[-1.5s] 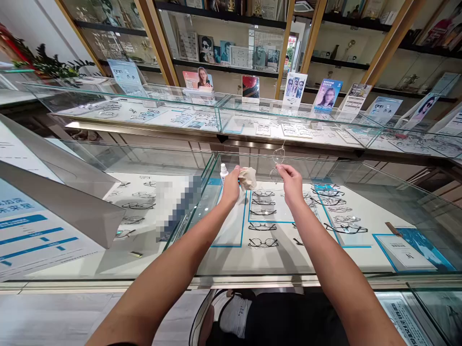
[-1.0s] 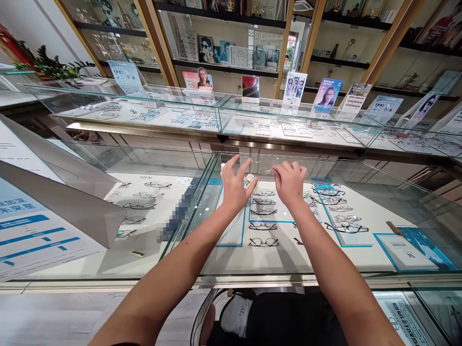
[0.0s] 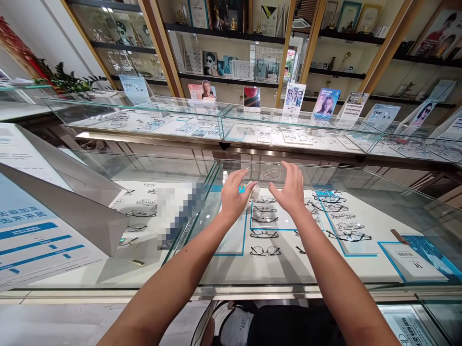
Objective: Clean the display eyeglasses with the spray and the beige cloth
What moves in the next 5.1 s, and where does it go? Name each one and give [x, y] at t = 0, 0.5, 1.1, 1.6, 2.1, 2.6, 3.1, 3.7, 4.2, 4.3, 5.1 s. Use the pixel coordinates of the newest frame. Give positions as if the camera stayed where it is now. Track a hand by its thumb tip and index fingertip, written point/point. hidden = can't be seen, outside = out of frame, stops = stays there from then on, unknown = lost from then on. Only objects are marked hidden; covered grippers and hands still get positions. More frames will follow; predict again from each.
thin rose-gold wire eyeglasses: [264, 173] [259, 172] [260, 170] [259, 169] [289, 88] [303, 80] [312, 80] [295, 91] [301, 92] [302, 91] [301, 85]
left hand: [255, 183]/[250, 171] [252, 180]/[245, 169] [248, 180]/[241, 167] [247, 179]/[240, 166] [256, 111]/[240, 44] [273, 115]/[235, 38] [273, 114]/[238, 64] [276, 119]/[229, 66] [276, 116]/[230, 66] [276, 116]/[233, 63] [275, 113]/[230, 58]
right hand: [273, 182]/[280, 163] [271, 178]/[277, 166] [272, 178]/[279, 164] [272, 178]/[277, 165] [318, 117]/[379, 34] [324, 121]/[387, 54] [330, 125]/[411, 61] [325, 120]/[367, 72] [329, 119]/[378, 76] [327, 119]/[382, 73] [326, 120]/[379, 66]

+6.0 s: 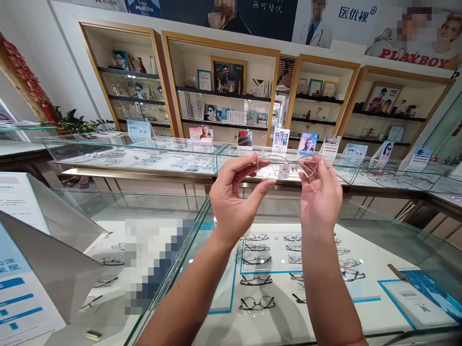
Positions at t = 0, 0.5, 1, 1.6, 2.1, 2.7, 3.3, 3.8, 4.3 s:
thin rose-gold wire eyeglasses: [286, 166] [267, 205] [260, 218] [260, 218] [265, 221] [269, 232] [258, 220] [250, 214] [339, 237]
left hand: [277, 181]/[258, 158] [255, 216]/[249, 207] [250, 224]/[247, 213] [251, 225]/[248, 215] [256, 228]/[255, 218] [259, 234]/[260, 224] [260, 228]/[258, 233] [248, 221]/[246, 222] [340, 239]/[336, 242]
right hand: [323, 160]/[315, 158] [288, 200]/[287, 200] [278, 211]/[279, 212] [277, 212]/[279, 213] [282, 209]/[280, 213] [276, 228]/[280, 235] [263, 221]/[265, 227] [258, 223]/[265, 234] [247, 226]/[249, 228]

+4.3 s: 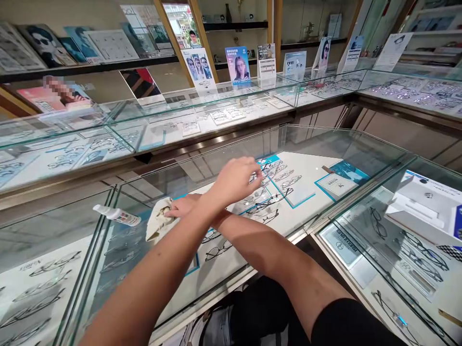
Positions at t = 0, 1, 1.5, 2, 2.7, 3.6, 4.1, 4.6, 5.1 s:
black-rimmed round eyeglasses: hidden [264, 170] [259, 172] [210, 170] [176, 193] [179, 191] [181, 191] stops
left hand: [259, 177]/[258, 181] [262, 176]/[262, 178] [254, 176]/[254, 179] [206, 171]/[207, 173] [169, 196]/[175, 195] [173, 196]/[180, 194] [176, 197]/[182, 195] [180, 197]/[185, 198] [180, 197]/[185, 198]
right hand: [161, 208]/[168, 207] [166, 200]/[185, 205] [167, 204]/[187, 203] unknown

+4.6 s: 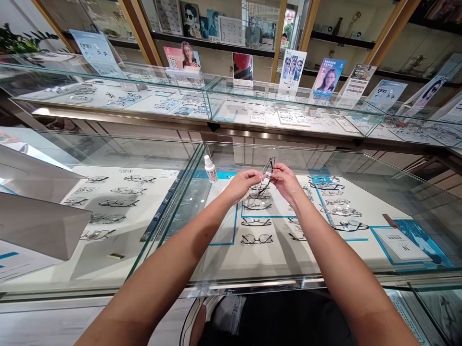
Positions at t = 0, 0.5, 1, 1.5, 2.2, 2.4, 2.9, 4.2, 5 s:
black-rimmed round eyeglasses: [266, 176] [266, 175] [265, 175] [267, 172] [265, 169] [268, 167] [268, 167] [252, 166] [258, 166]
left hand: [265, 177]/[263, 179] [266, 177]/[264, 179] [263, 175]/[261, 176] [259, 171]/[257, 174] [261, 172]/[259, 174] [263, 175]/[259, 177] [264, 178]/[260, 178] [250, 167]/[247, 168] [255, 170]/[251, 170]
right hand: [271, 174]/[275, 168] [270, 171]/[274, 172] [269, 170]/[272, 173] [273, 169]/[277, 172] [274, 168]/[278, 176] [267, 170]/[270, 175] [271, 171]/[274, 160] [279, 176]/[281, 169] [268, 174]/[269, 176]

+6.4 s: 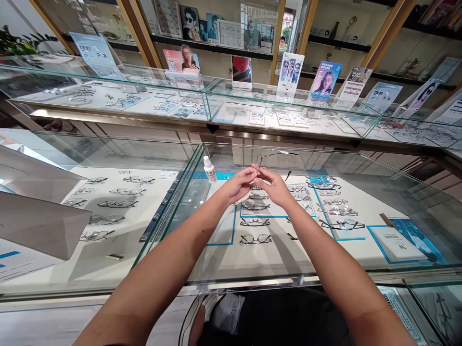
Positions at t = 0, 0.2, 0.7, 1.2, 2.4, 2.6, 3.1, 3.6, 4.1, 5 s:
black-rimmed round eyeglasses: [263, 166] [270, 165] [279, 163] [280, 161] [257, 168] [256, 168] [265, 165] [269, 164] stops
small white spray bottle: [209, 170] [209, 170] [209, 170] [209, 170] [237, 170] [242, 171] [241, 169] [251, 177] [215, 161] [214, 163]
left hand: [257, 175]/[255, 176] [262, 174]/[261, 170] [235, 166]/[226, 147] [217, 164]/[194, 147] [245, 163]/[245, 175] [246, 164]/[246, 176] [247, 164]/[246, 173] [260, 176]/[255, 179] [227, 159]/[223, 163] [222, 162]/[210, 156]
right hand: [253, 179]/[249, 169] [260, 172]/[256, 165] [272, 167]/[266, 164] [274, 165]/[266, 164] [257, 174]/[253, 183] [255, 175]/[251, 185] [264, 169]/[258, 177] stops

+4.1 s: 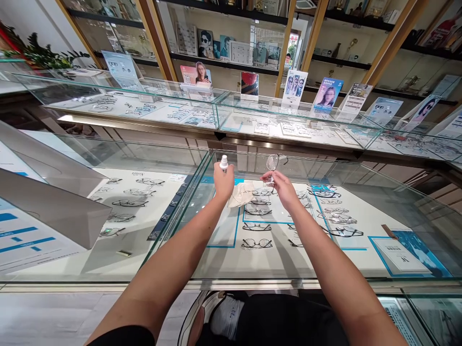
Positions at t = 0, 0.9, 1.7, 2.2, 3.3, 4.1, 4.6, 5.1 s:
beige cleaning cloth: [240, 195] [240, 195] [254, 176] [256, 174] [264, 184] [264, 193] [255, 176] [257, 174]
left hand: [234, 165]/[230, 169] [229, 167]/[219, 162] [250, 174]/[250, 169] [245, 161]/[249, 165] [252, 175]/[255, 178] [264, 183]/[258, 186] [250, 163]/[244, 170] [260, 179]/[253, 168]

